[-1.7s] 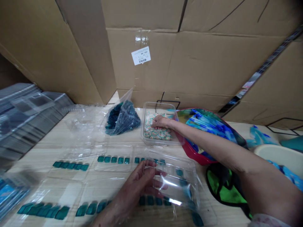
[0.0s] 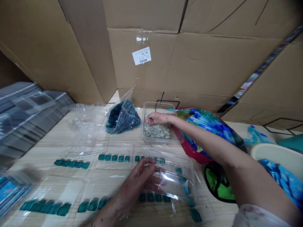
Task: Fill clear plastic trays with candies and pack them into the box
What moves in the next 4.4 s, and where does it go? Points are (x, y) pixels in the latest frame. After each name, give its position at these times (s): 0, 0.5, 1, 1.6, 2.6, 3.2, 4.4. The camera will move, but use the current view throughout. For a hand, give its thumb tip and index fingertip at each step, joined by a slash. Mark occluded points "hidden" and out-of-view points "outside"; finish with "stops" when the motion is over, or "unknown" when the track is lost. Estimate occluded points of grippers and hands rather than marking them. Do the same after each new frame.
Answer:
clear plastic tray: (169, 177) (169, 178) (168, 177) (168, 177) (167, 176) (166, 175) (161, 172)
handful of small pastel candies: hidden hidden hidden hidden (154, 124) (154, 121) (151, 175)
left hand: (154, 164)/(155, 164) (154, 165)/(155, 165) (154, 165)/(155, 164) (153, 166)/(155, 165) (153, 165)/(154, 165) (152, 165)/(154, 164) (141, 162)/(153, 162)
right hand: (150, 127)/(149, 125) (156, 130)/(155, 127) (154, 128)/(156, 125) (154, 128)/(155, 124) (155, 132)/(154, 127) (152, 129)/(151, 125) (152, 184)/(150, 172)

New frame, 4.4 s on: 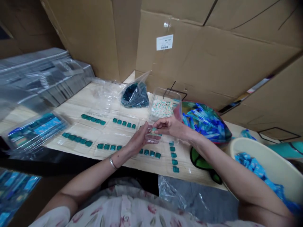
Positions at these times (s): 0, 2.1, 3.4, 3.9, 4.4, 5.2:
clear plastic tray: (160, 132) (151, 145) (160, 152) (160, 151) (147, 153) (15, 187)
handful of small pastel candies: (154, 131) (138, 141) (145, 150) (148, 150) (135, 155) (0, 211)
blue stick packet: hidden hidden (163, 139) (161, 140) (144, 141) outside
light blue sachet: hidden hidden hidden (280, 169) (151, 156) (30, 180)
left hand: (148, 122)/(156, 127) (138, 131)/(144, 133) (151, 143)/(155, 142) (151, 142)/(154, 142) (131, 145)/(137, 143) outside
right hand: (154, 133)/(153, 130) (186, 117)/(187, 116) (253, 174)/(254, 173) (266, 163)/(274, 168) (159, 151)/(159, 141) (80, 157)/(73, 147)

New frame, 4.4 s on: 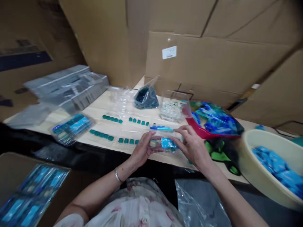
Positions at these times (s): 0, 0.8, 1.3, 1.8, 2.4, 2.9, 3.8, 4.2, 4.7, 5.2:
clear plastic tray: (164, 140) (60, 172) (80, 162) (104, 146) (109, 143) (103, 144) (77, 128) (79, 127) (76, 127) (76, 127)
clear lid with teal square candies: (103, 133) (101, 135) (94, 132) (99, 139) (103, 138) (97, 139) (72, 124) (74, 123) (72, 123) (72, 123)
handful of small pastel candies: (153, 144) (47, 191) (64, 178) (89, 159) (92, 156) (86, 158) hidden hidden (57, 136) (57, 136)
blue stick packet: (161, 129) (44, 165) (59, 157) (81, 142) (84, 139) (76, 140) (61, 123) (64, 122) (55, 122) (55, 122)
light blue sachet: (168, 143) (68, 167) (83, 160) (104, 146) (108, 143) (102, 145) (78, 126) (81, 125) (76, 125) (76, 125)
left hand: (151, 133)/(155, 133) (31, 187)/(40, 180) (47, 174)/(58, 168) (74, 154)/(83, 148) (78, 150)/(90, 143) (71, 151)/(80, 146) (50, 125)/(51, 123) (51, 127)/(52, 127) (39, 129)/(33, 125) (96, 120)/(96, 117)
right hand: (175, 136)/(174, 130) (104, 149)/(98, 141) (98, 126)/(98, 123) (102, 125)/(104, 122) (105, 121)/(106, 125) (98, 129)/(102, 124) (73, 112)/(79, 114) (76, 112)/(78, 114) (94, 111)/(100, 107) (119, 111)/(121, 113)

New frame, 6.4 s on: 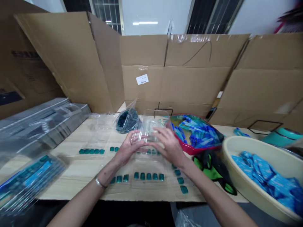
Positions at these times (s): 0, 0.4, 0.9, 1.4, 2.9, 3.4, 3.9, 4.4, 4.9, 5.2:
clear plastic tray: (149, 132) (147, 134) (130, 122) (128, 122) stops
left hand: (145, 142)/(142, 133) (137, 139)/(138, 134) (125, 125)/(125, 121) (122, 125)/(122, 120) stops
right hand: (151, 143)/(149, 133) (158, 132)/(159, 127) (161, 126)/(159, 127) (154, 131)/(154, 130) (153, 127)/(154, 125) (152, 131)/(152, 129) (149, 126)/(150, 125) stops

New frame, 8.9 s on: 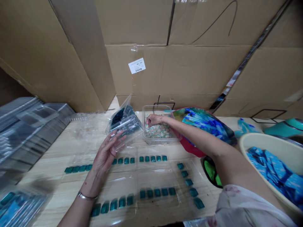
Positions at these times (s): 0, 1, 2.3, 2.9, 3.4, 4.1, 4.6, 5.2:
clear plastic tray: (124, 131) (123, 133) (131, 180) (132, 186) (133, 182) (139, 175) (147, 174) (151, 180)
handful of small pastel candies: hidden (152, 117) (126, 179) (126, 188) (126, 184) (126, 179) (130, 181) (138, 186)
left hand: (118, 138)/(118, 131) (117, 138)/(118, 131) (117, 170)/(124, 165) (120, 173)/(128, 167) (118, 172)/(125, 166) (122, 169)/(127, 162) (130, 170)/(133, 163) (136, 173)/(141, 166)
right hand: (149, 128)/(148, 126) (149, 123)/(149, 120) (129, 176)/(124, 175) (127, 190)/(124, 185) (130, 184)/(131, 185) (133, 176)/(133, 174) (194, 124)/(193, 120) (177, 148)/(172, 142)

